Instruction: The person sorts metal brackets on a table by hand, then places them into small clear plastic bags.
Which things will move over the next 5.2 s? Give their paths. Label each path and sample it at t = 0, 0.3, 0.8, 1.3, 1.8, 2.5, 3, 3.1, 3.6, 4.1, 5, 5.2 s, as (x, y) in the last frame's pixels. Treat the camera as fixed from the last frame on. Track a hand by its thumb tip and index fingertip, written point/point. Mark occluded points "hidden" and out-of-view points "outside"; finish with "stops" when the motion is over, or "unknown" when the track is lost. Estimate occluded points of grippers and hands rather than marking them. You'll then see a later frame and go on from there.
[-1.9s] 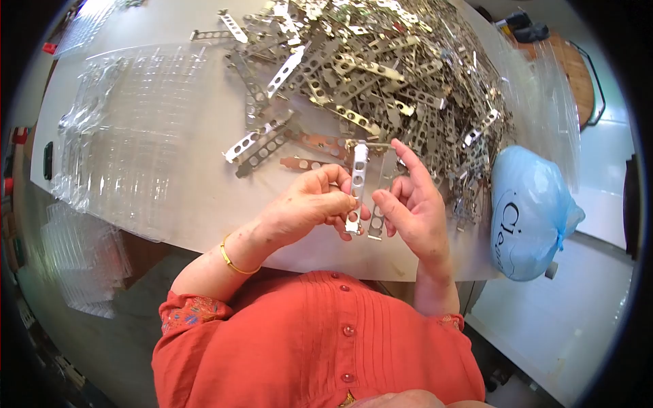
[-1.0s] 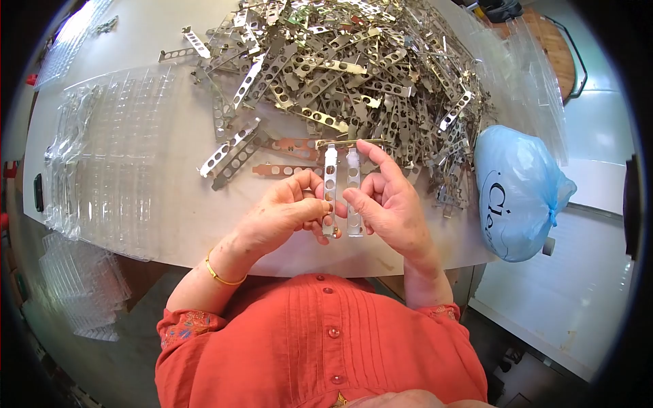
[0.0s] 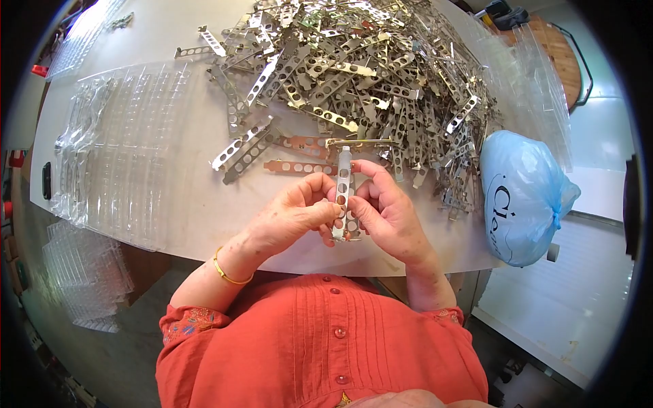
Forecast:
perforated metal bracket: (342, 193) (344, 194) (348, 198) (348, 207) (329, 226) (403, 183) (371, 210) (365, 209) (363, 219) (357, 215) (351, 218) (350, 218)
perforated metal bracket: (351, 206) (340, 199) (341, 200) (331, 200) (330, 189) (326, 201) (329, 206) (330, 205) (334, 210) stops
left hand: (340, 206)/(339, 202) (341, 209)/(338, 205) (341, 203)/(338, 207) (327, 189)/(312, 179) (327, 188)/(312, 177) (321, 193)/(308, 182) (326, 196)/(313, 184) (325, 198)/(314, 186) (328, 199)/(318, 181) (332, 200)/(324, 180) (336, 201)/(330, 183) (336, 202)/(328, 184)
right hand: (354, 202)/(353, 169) (351, 202)/(345, 188) (349, 201)/(351, 203) (351, 201)/(348, 198) (344, 240)/(351, 234) (423, 213)/(423, 202) (388, 227)/(390, 221) (385, 228)/(386, 220) (369, 226)/(368, 221) (360, 211)/(361, 212) (355, 218)/(359, 219) (354, 218)/(358, 219)

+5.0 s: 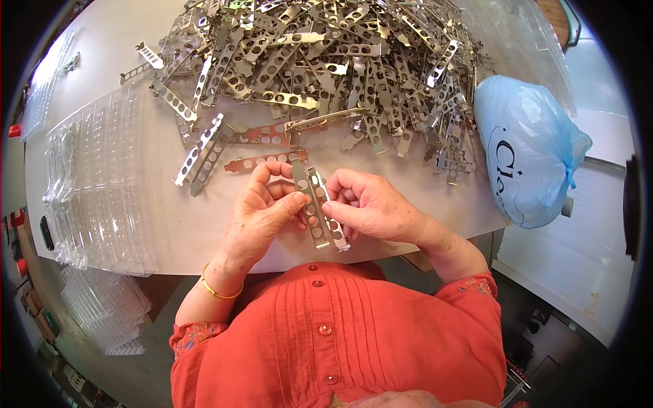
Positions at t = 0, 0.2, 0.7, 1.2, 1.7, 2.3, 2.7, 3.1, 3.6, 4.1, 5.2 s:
perforated metal bracket: (326, 207) (325, 208) (335, 202) (325, 211) (324, 211) (323, 213) (326, 207) (316, 212) (311, 210) (322, 208) (311, 213)
perforated metal bracket: (309, 205) (308, 206) (306, 208) (309, 214) (308, 214) (306, 216) (303, 214) (310, 217) (308, 214) (297, 219) (296, 214)
left hand: (303, 194)/(296, 173) (303, 194)/(294, 174) (299, 195)/(293, 177) (301, 202)/(297, 179) (301, 202)/(297, 181) (300, 204)/(297, 182) (295, 205)/(291, 180) (304, 208)/(305, 192) (303, 206)/(305, 193) (289, 199)/(285, 179) (288, 196)/(287, 175)
right hand: (330, 207)/(336, 206) (328, 207)/(335, 207) (335, 198)/(337, 195) (328, 206)/(331, 203) (326, 208)/(331, 204) (325, 209)/(329, 206) (326, 205)/(330, 202) (321, 209)/(319, 209) (319, 213)/(322, 210) (325, 202)/(330, 205) (313, 207)/(317, 205)

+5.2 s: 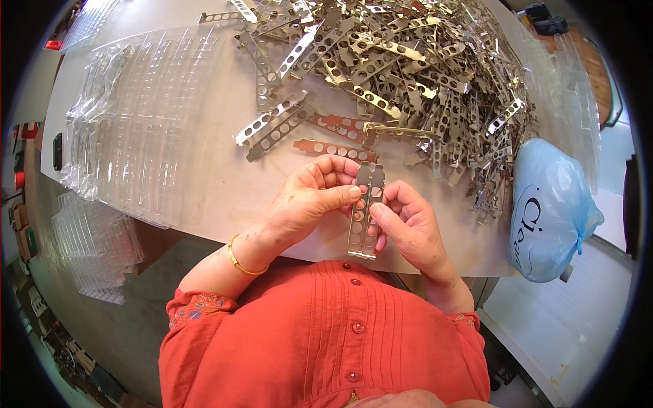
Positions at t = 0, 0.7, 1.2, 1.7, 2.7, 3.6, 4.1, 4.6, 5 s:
perforated metal bracket: (372, 212) (372, 214) (372, 215) (371, 215) (377, 218) (389, 209) (393, 204) (369, 210) (360, 216)
perforated metal bracket: (359, 209) (359, 212) (357, 212) (357, 215) (357, 220) (377, 229) (361, 247) (355, 211) (356, 215)
right hand: (377, 208)/(379, 207) (377, 212)/(378, 210) (375, 213)/(376, 212) (375, 213)/(374, 211) (380, 212)/(381, 213) (397, 200)/(404, 195) (395, 202)/(407, 191) (375, 210)/(376, 209) (364, 215)/(372, 210)

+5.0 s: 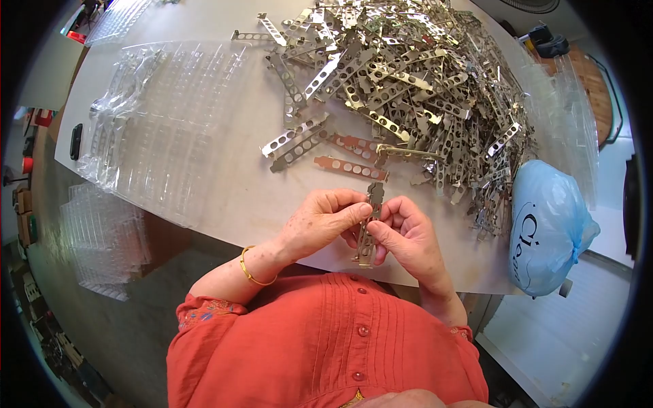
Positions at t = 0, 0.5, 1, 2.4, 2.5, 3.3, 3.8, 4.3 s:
perforated metal bracket: (371, 225) (368, 233) (366, 237) (362, 234) (359, 244) (375, 234) (378, 227) (372, 230)
perforated metal bracket: (368, 224) (366, 232) (364, 237) (359, 235) (356, 244) (374, 233) (378, 226) (372, 229)
left hand: (370, 206)/(376, 212) (369, 218)/(369, 218) (368, 227)/(375, 226) (368, 220)/(376, 220) (369, 229)/(377, 229) (376, 247)/(380, 233) (367, 237)/(371, 233) (373, 238)/(369, 241)
right hand: (375, 224)/(382, 221) (368, 236)/(378, 204) (364, 245)/(377, 186) (365, 280)/(384, 182) (373, 264)/(384, 192) (395, 233)/(398, 224) (402, 227)/(405, 212) (545, 264)/(550, 260)

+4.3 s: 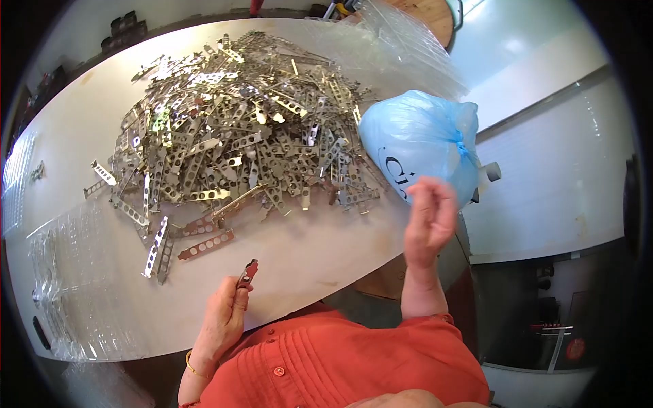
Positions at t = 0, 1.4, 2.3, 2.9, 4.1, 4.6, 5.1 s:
small clear plastic bag: hidden hidden (451, 155) (456, 170) (223, 233) (241, 250) (253, 254)
right hand: (418, 191)/(420, 184) (440, 139)/(443, 139) (455, 159)/(462, 151) (454, 195)/(464, 188) (260, 259)/(262, 234) (252, 242)/(257, 227) (260, 234)/(261, 229)

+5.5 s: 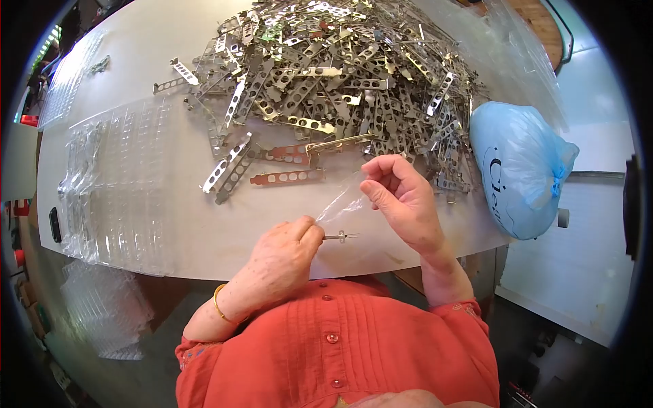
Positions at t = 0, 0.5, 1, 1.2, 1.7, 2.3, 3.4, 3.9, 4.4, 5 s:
perforated metal bracket: (328, 238) (327, 237) (328, 239) (329, 239) (321, 223) (280, 201) (257, 200) (261, 202) (275, 206) (280, 202)
perforated metal bracket: (328, 237) (327, 236) (328, 238) (329, 238) (321, 222) (279, 200) (257, 199) (261, 201) (275, 205) (280, 201)
small clear plastic bag: (344, 200) (349, 200) (351, 202) (350, 201) (368, 180) (358, 166) (335, 184) (329, 189) (345, 189) (358, 187)
left hand: (310, 249)/(318, 242) (307, 249)/(317, 241) (307, 250)/(318, 243) (307, 249)/(318, 243) (305, 229)/(311, 224) (279, 210)/(291, 209) (262, 201)/(273, 206) (265, 205)/(280, 204) (276, 211)/(292, 210) (282, 206)/(299, 204)
right hand: (370, 185)/(369, 172) (379, 180)/(376, 172) (387, 169)/(388, 173) (374, 184)/(379, 185) (393, 169)/(392, 176) (407, 157)/(402, 159) (399, 178)/(398, 178) (386, 181)/(383, 180) (400, 164)/(392, 167) (388, 188)/(378, 180)

